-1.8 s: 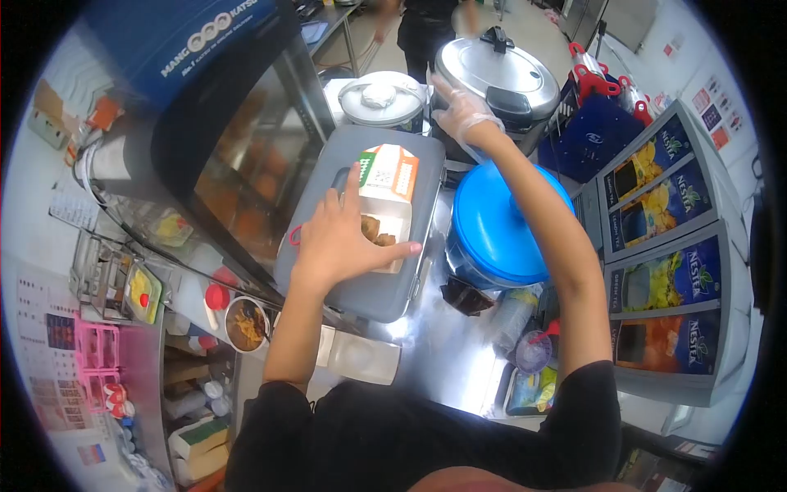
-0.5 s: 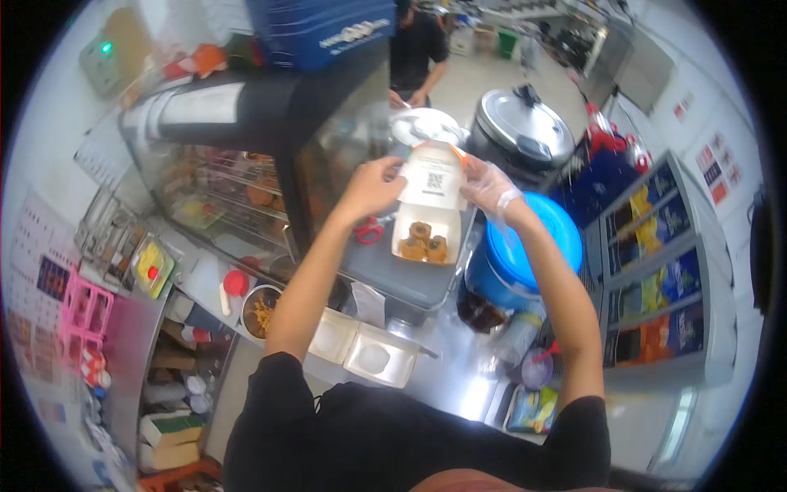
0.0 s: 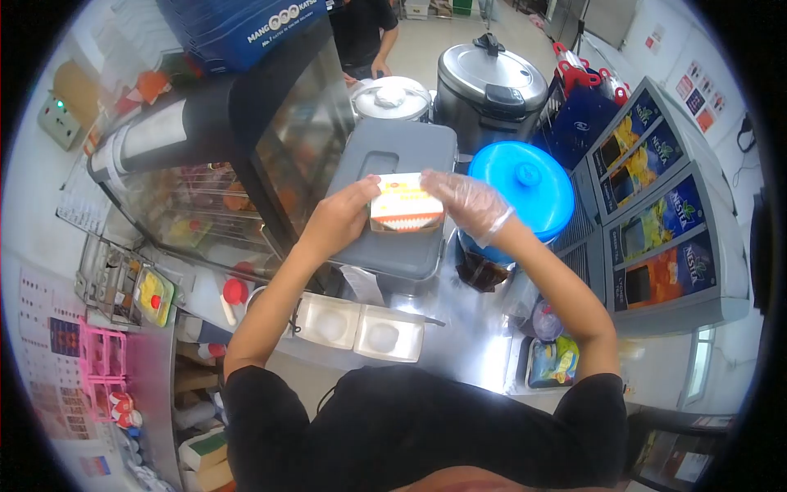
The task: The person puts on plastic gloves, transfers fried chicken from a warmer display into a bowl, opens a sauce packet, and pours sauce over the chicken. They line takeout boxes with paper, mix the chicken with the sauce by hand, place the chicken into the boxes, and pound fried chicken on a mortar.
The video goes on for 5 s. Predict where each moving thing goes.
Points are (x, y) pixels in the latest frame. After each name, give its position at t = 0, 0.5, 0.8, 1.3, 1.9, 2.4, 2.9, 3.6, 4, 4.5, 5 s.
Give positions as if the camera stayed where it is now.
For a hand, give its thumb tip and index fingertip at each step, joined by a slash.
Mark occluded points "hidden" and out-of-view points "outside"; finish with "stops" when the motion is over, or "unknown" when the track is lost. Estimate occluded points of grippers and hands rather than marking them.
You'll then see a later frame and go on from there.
orange and green takeout box with fried pieces: (406, 204) (404, 214) (364, 265) (171, 355) hidden hidden (144, 389) stops
white paper sheet: hidden hidden hidden hidden hidden hidden (406, 50) (416, 123) (435, 188) (386, 241) (374, 328)
left hand: (361, 205)/(376, 185) (399, 240)/(389, 194) (383, 273)/(371, 217) (168, 371)/(148, 361) (148, 363)/(142, 362) (182, 358)/(174, 362) (263, 252)/(245, 244) (341, 118)/(318, 103) (367, 198)/(371, 193) (341, 290)/(332, 276) (343, 380)/(325, 329)
right hand: (446, 201)/(425, 180) (442, 214)/(429, 194) (456, 238)/(426, 218) (251, 324)/(267, 290) (221, 312)/(245, 293) (429, 115)/(427, 100) (422, 43)/(422, 58) (473, 113)/(461, 91) (504, 167)/(496, 145) (470, 220)/(463, 210) (475, 295)/(472, 287)

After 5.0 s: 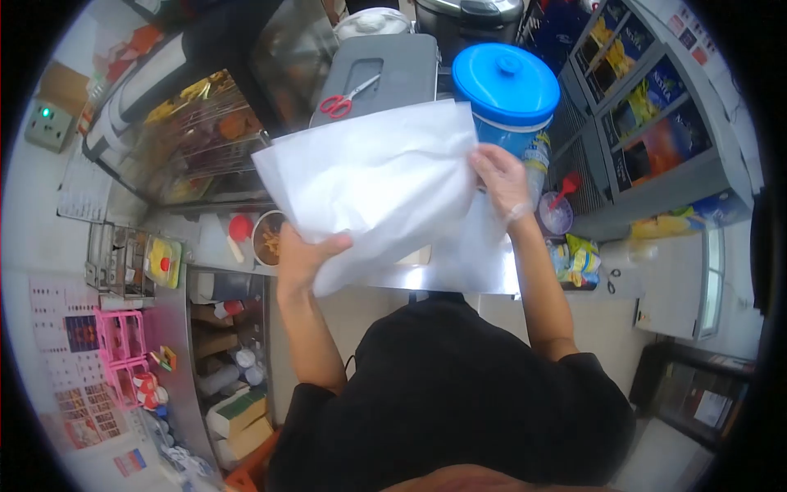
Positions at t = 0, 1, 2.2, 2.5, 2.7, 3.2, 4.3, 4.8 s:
white paper sheet: (375, 191) (311, 244) (217, 336) (190, 368) (179, 365) (133, 306) (93, 306) (107, 367)
white paper sheet: hidden (397, 58) (299, 96) (299, 96) (299, 96) hidden hidden hidden
left hand: (348, 239)/(326, 200) (297, 288)/(274, 276) (208, 358)/(194, 338) (175, 380)/(161, 376) (164, 375)/(156, 370) (127, 324)/(125, 321) (77, 301)/(76, 294) (92, 377)/(96, 377)
right hand: (472, 155)/(469, 152) (409, 17)/(410, 16) (231, 297)/(239, 296) (191, 323)/(187, 303) (177, 333)/(170, 319) (130, 275)/(132, 269) (85, 291)/(90, 287) (99, 360)/(103, 357)

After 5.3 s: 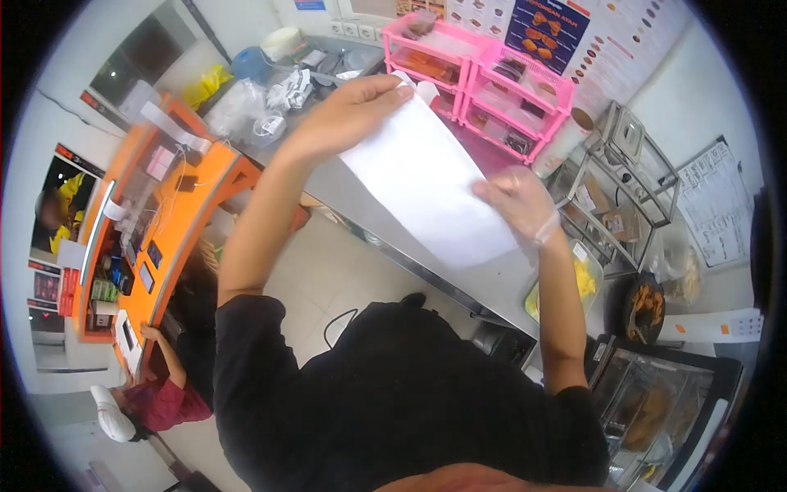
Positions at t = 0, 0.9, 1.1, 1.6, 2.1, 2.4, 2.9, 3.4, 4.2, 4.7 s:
white paper sheet: (424, 178) (465, 170) (515, 193) (579, 265) (680, 403) (688, 431) (694, 437) (700, 437) (463, 312) (470, 274)
empty orange and green takeout box: hidden hidden hidden hidden hidden hidden hidden (685, 385) (499, 253) (507, 243)
left hand: (410, 90)/(417, 108) (442, 104)/(444, 112) (522, 137)/(523, 134) (606, 192)/(600, 196) (704, 411)/(704, 408) unknown
right hand: (473, 189)/(506, 206) (555, 205)/(550, 185) (535, 196)/(528, 184) (641, 416)/(645, 415) unknown

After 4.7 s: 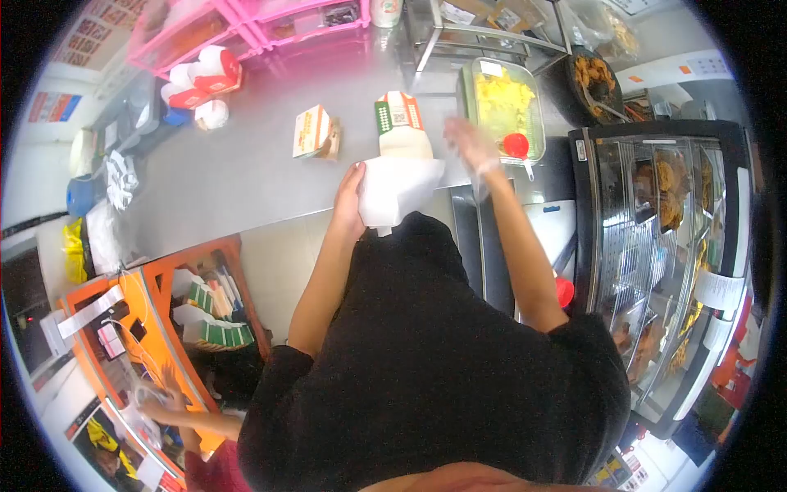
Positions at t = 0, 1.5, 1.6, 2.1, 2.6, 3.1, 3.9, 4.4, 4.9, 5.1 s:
white paper sheet: (397, 188) (418, 169) (419, 169) (416, 183) (414, 177) (411, 181) (421, 185) (422, 187) (420, 186) (417, 181)
left hand: (362, 164)/(375, 162) (359, 158)/(363, 165) (353, 162)/(355, 169) (361, 181)/(359, 182) (370, 176)/(360, 172) (398, 177)/(373, 165) (407, 184)/(410, 178) (404, 195)/(413, 176) (404, 199)/(415, 190) (406, 189)/(413, 180)
right hand: (442, 128)/(443, 122) (458, 149)/(458, 153) (455, 143)/(456, 147) (456, 151)/(458, 146) (428, 174)/(422, 167) (416, 187)/(408, 179) (438, 181)/(437, 181) (434, 181)/(431, 181) (426, 179)/(418, 176) (423, 176)/(417, 171)

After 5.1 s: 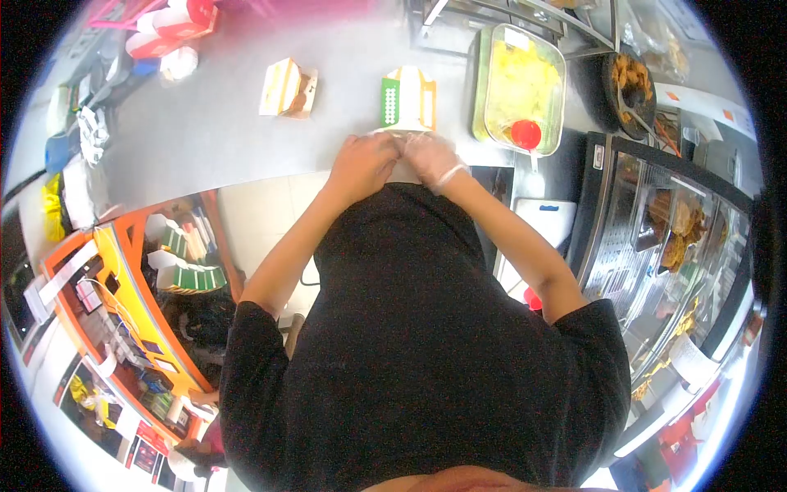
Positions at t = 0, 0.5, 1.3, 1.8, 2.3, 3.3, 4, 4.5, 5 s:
white paper sheet: (401, 157) (404, 149) (393, 148) (400, 148) (396, 150) (402, 138) (412, 101) (422, 96) (422, 96)
empty orange and green takeout box: (407, 109) (407, 109) (407, 109) (407, 109) (407, 109) (411, 107) (416, 86) (406, 82) (406, 82)
left hand: (386, 166)/(395, 156) (380, 150)/(354, 128) (373, 148)/(348, 124) (385, 154)/(390, 131) (381, 155)/(385, 149) (387, 138)/(378, 123) (399, 99)/(380, 90) (421, 162)/(406, 149) (508, 347)/(506, 334)
right hand: (409, 153)/(403, 145) (439, 135)/(446, 131) (421, 143)/(420, 135) (396, 152)/(397, 144) (411, 163)/(410, 156) (424, 132)/(427, 131) (456, 125)/(479, 115) (522, 371)/(524, 368) (504, 379)/(517, 375)

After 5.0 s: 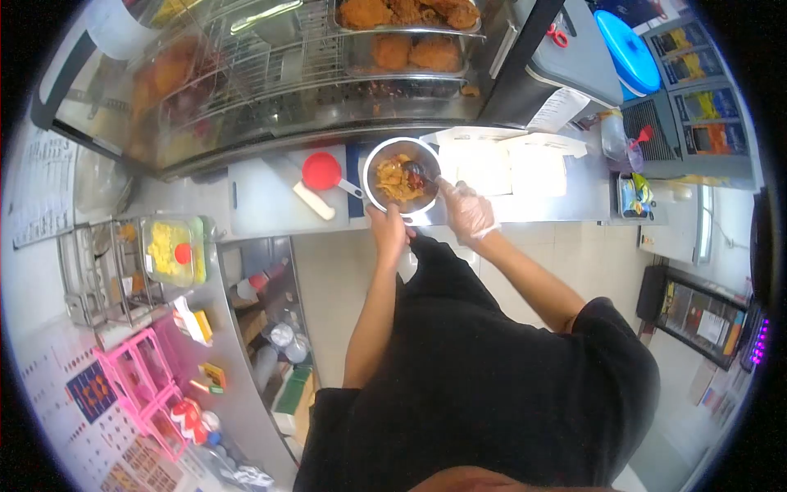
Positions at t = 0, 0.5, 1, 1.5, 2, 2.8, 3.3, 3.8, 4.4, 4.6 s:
steel bowl of fried chicken: (401, 176) (390, 267) (393, 297) (374, 272) (353, 272) (319, 318) (241, 382) (218, 356) (214, 326) (210, 324)
black spoon: (424, 177) (420, 262) (414, 293) (397, 265) (349, 188) hidden hidden hidden hidden hidden
left hand: (392, 204)/(385, 203) (386, 293)/(380, 282) (398, 313)/(396, 309) (378, 288)/(377, 284) (361, 285)/(358, 283) (326, 334)/(326, 330) (251, 392)/(253, 385) (227, 372)/(227, 362) (218, 344)/(222, 338) (213, 342)/(217, 337)
right hand: (450, 205)/(443, 180) (446, 281)/(435, 269) (428, 295)/(423, 290) (407, 267)/(403, 264) (363, 198)/(358, 191) (327, 330)/(306, 316) (244, 378)/(230, 367) (227, 363)/(221, 364) (221, 340)/(219, 336) (219, 336)/(218, 328)

